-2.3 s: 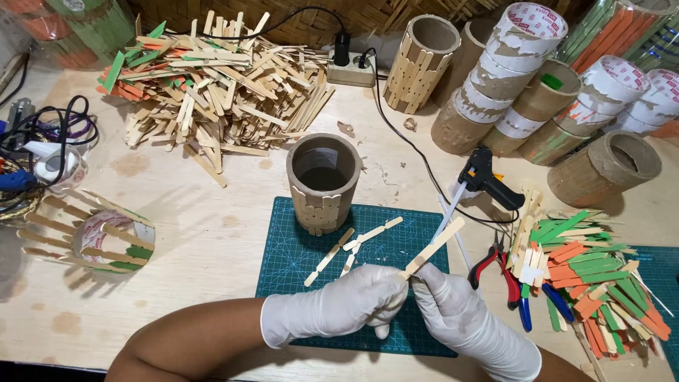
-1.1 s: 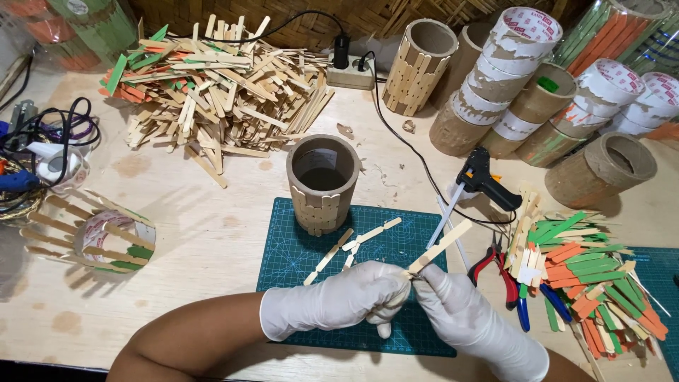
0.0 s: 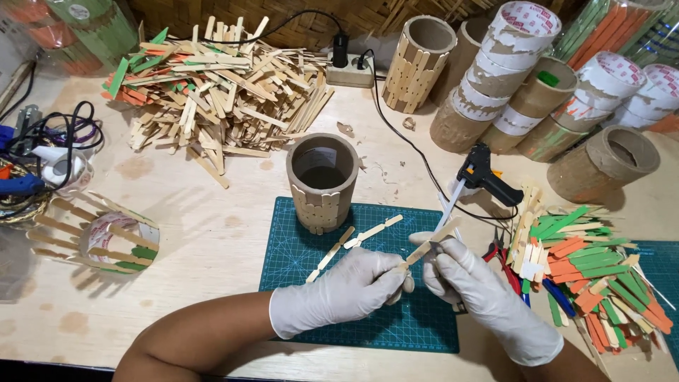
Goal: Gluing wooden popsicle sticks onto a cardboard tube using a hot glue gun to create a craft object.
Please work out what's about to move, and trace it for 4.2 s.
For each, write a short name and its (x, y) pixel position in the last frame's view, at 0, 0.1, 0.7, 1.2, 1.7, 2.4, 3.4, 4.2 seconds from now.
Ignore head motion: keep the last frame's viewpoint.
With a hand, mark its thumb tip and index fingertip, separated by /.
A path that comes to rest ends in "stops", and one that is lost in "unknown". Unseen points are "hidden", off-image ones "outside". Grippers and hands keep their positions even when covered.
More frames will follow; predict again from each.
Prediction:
notched wooden popsicle stick: (426, 247) (425, 244) (407, 262) (410, 264) (410, 268) (420, 292) (416, 291) (401, 274)
metal utility knife: (446, 276) (450, 278) (419, 270) hidden hidden hidden hidden hidden
left hand: (403, 271)/(406, 296) (404, 278)/(412, 289) (406, 267)/(427, 257) (406, 270)/(413, 297) (405, 276)/(412, 304) (413, 300)/(411, 332) (412, 301)/(414, 326) (397, 281)/(401, 311)
right hand: (439, 257)/(410, 236) (437, 253)/(406, 238) (430, 275)/(428, 258) (426, 280)/(396, 257) (417, 279)/(399, 252) (435, 305)/(403, 284) (424, 301)/(395, 280) (405, 281)/(396, 256)

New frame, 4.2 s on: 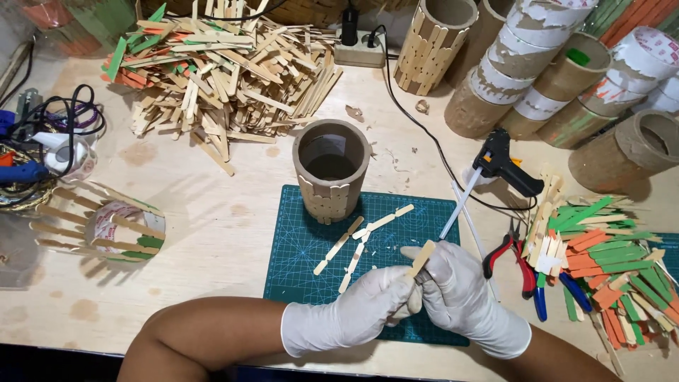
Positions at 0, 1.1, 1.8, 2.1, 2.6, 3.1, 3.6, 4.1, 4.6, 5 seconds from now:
notched wooden popsicle stick: (415, 270) (417, 259) (420, 263) (419, 264) (413, 259) (413, 257) (404, 245) (417, 248) (418, 251) (420, 255)
metal utility knife: hidden (425, 270) (427, 272) (425, 269) (422, 267) (421, 262) (420, 266) (435, 250) hidden hidden
left hand: (410, 277)/(414, 308) (423, 279)/(411, 298) (418, 275)/(414, 308) (417, 274)/(408, 306) (418, 271)/(411, 301) (423, 271)/(406, 296) (412, 275)/(393, 284) (414, 255)/(421, 283) (414, 257)/(426, 285) (414, 263)/(422, 295)
right hand: (419, 278)/(409, 252) (424, 260)/(416, 245) (415, 264)/(416, 246) (418, 259)/(415, 246) (413, 260)/(410, 244) (407, 256)/(408, 240) (420, 267)/(414, 260) (439, 256)/(429, 243) (425, 261)/(413, 241) (421, 268)/(412, 248)

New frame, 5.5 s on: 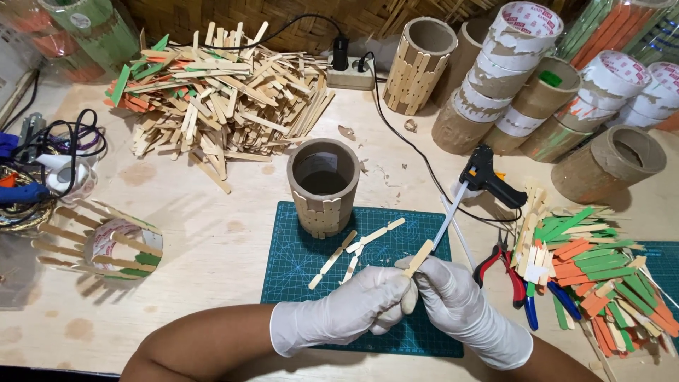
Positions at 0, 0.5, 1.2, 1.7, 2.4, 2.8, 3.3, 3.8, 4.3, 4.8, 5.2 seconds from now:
notched wooden popsicle stick: (412, 268) (412, 267) (413, 267) (412, 265) (414, 266) (419, 262) (413, 254) (411, 258) (410, 259) (431, 279) (413, 262)
metal utility knife: hidden hidden hidden hidden hidden hidden hidden (417, 267) (416, 269) (466, 278) (484, 295)
left hand: (406, 275)/(404, 309) (411, 274)/(403, 307) (411, 291)/(400, 301) (409, 277)/(402, 305) (410, 281)/(404, 306) (414, 277)/(411, 303) (408, 263)/(410, 292) (408, 267)/(410, 297) (408, 268)/(411, 297) (405, 271)/(417, 254) (389, 275)/(399, 241)
right hand: (410, 280)/(402, 262) (413, 281)/(402, 262) (410, 279)/(400, 260) (418, 283)/(404, 257) (415, 280)/(402, 256) (425, 279)/(405, 256) (435, 273)/(421, 248) (423, 274)/(412, 254) (419, 273)/(408, 250) (474, 302)/(436, 252) (446, 294)/(440, 288)

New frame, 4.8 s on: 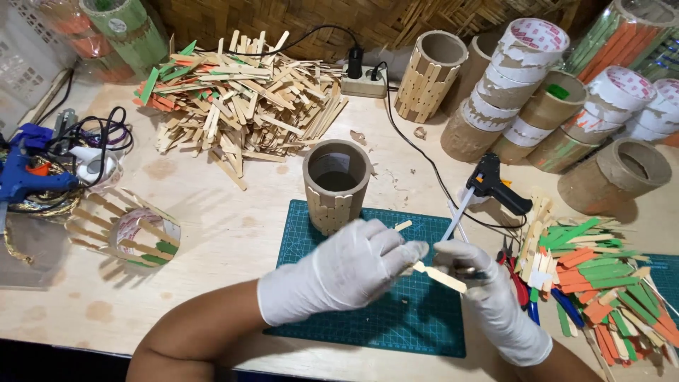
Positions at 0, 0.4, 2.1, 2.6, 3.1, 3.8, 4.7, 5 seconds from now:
notched wooden popsicle stick: (433, 274) (417, 260) (391, 277) stops
metal utility knife: (467, 273) (483, 290) (586, 202) (588, 180) outside (542, 228) (540, 231) (530, 206)
bunch of glued popsicle sticks: hidden hidden (543, 208) (556, 202) (657, 169) (464, 248) (446, 156) (470, 179)
left hand: (408, 262)/(420, 247) (393, 264)/(403, 229) unknown
right hand: (473, 294)/(439, 249) (448, 288)/(441, 282) (574, 209)/(564, 198) (568, 196)/(564, 190) outside (465, 225)/(477, 194) (486, 214)/(473, 181) (449, 208)/(460, 185)

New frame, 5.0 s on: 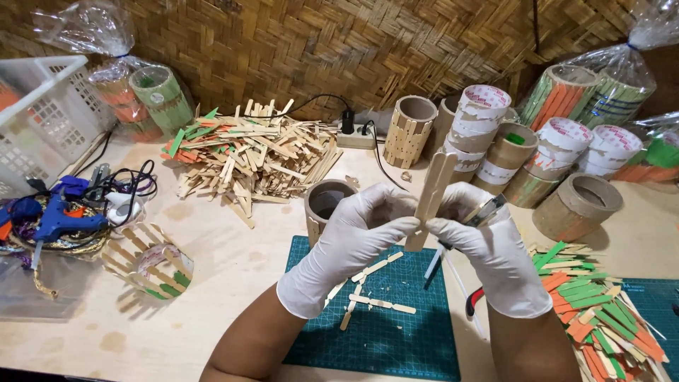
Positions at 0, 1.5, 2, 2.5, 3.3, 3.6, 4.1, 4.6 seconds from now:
metal utility knife: (475, 220) (459, 236) (423, 236) (414, 232) (436, 230) (459, 239) (450, 229) (444, 216)
bunch of glued popsicle sticks: (430, 202) (400, 241) (398, 224) (386, 225) (342, 206) (401, 238) (410, 219) (407, 220)
left hand: (427, 224)/(421, 205) (393, 239)/(391, 222) (385, 223)/(379, 211) (390, 227)/(386, 217) (344, 207)/(344, 195) (382, 217)/(379, 188) (405, 225)/(398, 197) (404, 212)/(393, 202)
right hand: (416, 226)/(423, 207) (424, 255)/(412, 219) (431, 258)/(408, 211) (431, 256)/(404, 214) (451, 252)/(430, 218) (420, 252)/(406, 234) (410, 230)/(411, 222) (419, 227)/(417, 204)

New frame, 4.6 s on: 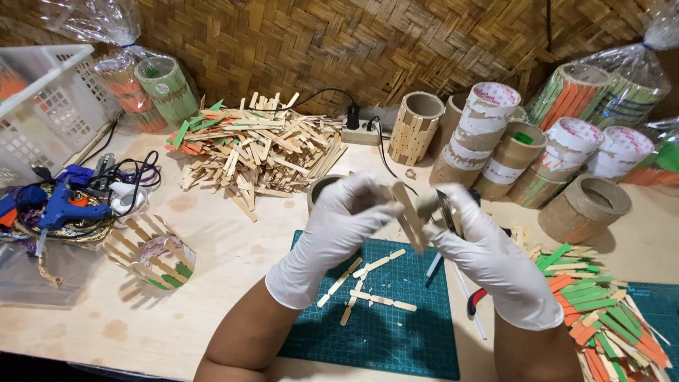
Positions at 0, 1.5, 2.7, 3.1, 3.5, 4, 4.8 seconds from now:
metal utility knife: (447, 214) (420, 219) (465, 239) (439, 233) (455, 215) (478, 214) (466, 238)
bunch of glued popsicle sticks: (410, 216) (397, 198) (383, 209) (406, 219) (432, 215) (424, 213) (423, 208)
notched wooden popsicle stick: hidden hidden (433, 280) (406, 283) stops
left hand: (407, 209)/(396, 198) (403, 203)/(393, 196) (391, 193)/(380, 186) (411, 200)/(409, 191) (423, 219)/(427, 205) (407, 203)/(415, 200) (414, 217)/(428, 225)
right hand: (421, 225)/(419, 201) (423, 233)/(430, 233) (443, 259)/(430, 245) (393, 237)/(403, 219) (402, 229)/(415, 215) (424, 213)/(430, 199) (425, 220)/(411, 201)

